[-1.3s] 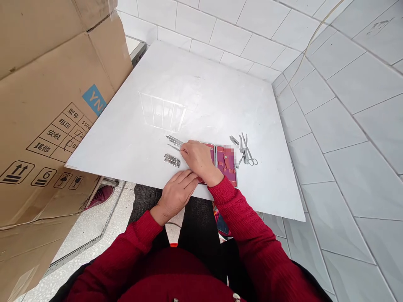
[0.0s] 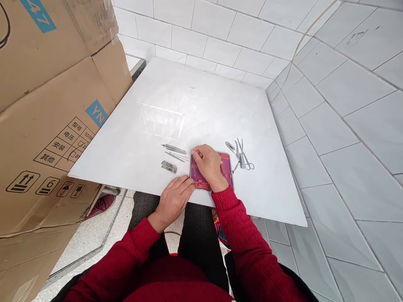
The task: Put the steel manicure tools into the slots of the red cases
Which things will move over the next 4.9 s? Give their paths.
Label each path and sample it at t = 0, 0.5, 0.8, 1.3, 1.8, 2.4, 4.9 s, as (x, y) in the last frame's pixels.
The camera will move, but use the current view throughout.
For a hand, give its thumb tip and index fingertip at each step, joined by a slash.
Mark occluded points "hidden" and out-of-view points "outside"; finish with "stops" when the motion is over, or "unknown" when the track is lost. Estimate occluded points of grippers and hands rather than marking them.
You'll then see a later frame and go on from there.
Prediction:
left hand: (192, 191)/(197, 188) (191, 190)/(198, 187) (193, 191)/(200, 187) (195, 190)/(201, 187) (210, 192)/(212, 189) (225, 252)/(218, 254) (227, 241)/(220, 239)
right hand: (195, 151)/(192, 154) (205, 151)/(200, 149) (204, 150)/(198, 150) (205, 150)/(199, 149) (206, 149)/(199, 149) (205, 150)/(199, 150) (186, 156)/(181, 152)

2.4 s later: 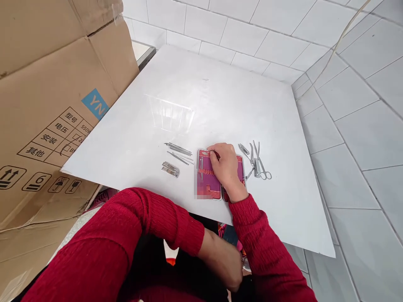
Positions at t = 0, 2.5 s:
left hand: (226, 271)/(219, 274) (230, 258)/(222, 255)
right hand: (213, 152)/(206, 151) (190, 157)/(184, 152)

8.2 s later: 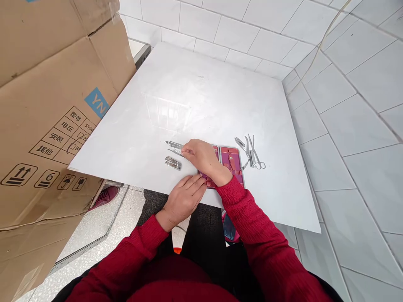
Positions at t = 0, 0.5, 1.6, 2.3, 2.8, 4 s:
flat steel nail file: (177, 143) (177, 143) (177, 144) (199, 143) (206, 150) (202, 159)
right hand: (186, 151)/(184, 156) (184, 147)/(182, 153) (182, 148)/(182, 149) (200, 146)/(200, 145) (205, 150)/(202, 140) (203, 152)/(198, 152)

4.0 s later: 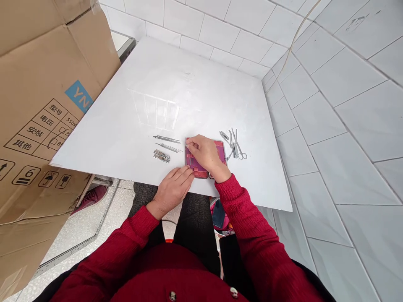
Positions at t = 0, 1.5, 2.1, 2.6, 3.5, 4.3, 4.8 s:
flat steel cuticle knife: (167, 147) (192, 138) (193, 144) (193, 148) hidden hidden hidden
right hand: (190, 145)/(185, 146) (191, 142)/(191, 134) (195, 145)/(192, 133) (201, 140)/(191, 138) (185, 149)/(183, 153) (180, 152)/(177, 154) (184, 152)/(179, 153)

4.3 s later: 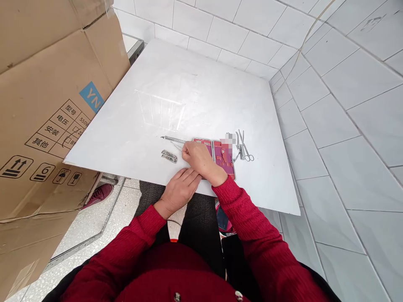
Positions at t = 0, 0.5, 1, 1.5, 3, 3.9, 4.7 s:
fine steel needle tool: (177, 147) (181, 146) (175, 150) (187, 137) (199, 148) hidden (203, 150)
right hand: (187, 152)/(184, 155) (191, 153)/(186, 153) (186, 146)/(185, 150) (193, 144)/(190, 145) (197, 147)/(193, 150) (177, 146)/(176, 148) (207, 142)/(203, 134)

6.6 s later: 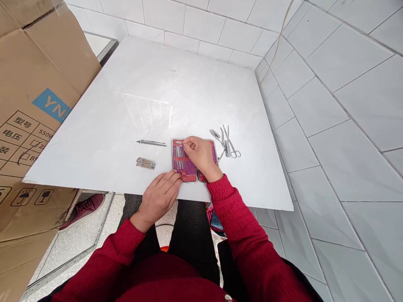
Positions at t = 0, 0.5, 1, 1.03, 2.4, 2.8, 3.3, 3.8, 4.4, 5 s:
steel cuticle pusher: (152, 143) (152, 143) (152, 143) (152, 143) (152, 143) (152, 143) (152, 143) (153, 143) (177, 138) (180, 140)
right hand: (187, 146)/(183, 148) (190, 141)/(187, 141) (190, 141)/(187, 142) (190, 141)/(187, 142) (190, 142)/(186, 143) (189, 142)/(186, 144) (162, 139)/(162, 146) (160, 142)/(157, 142) (175, 141)/(174, 128) (180, 143)/(176, 131)

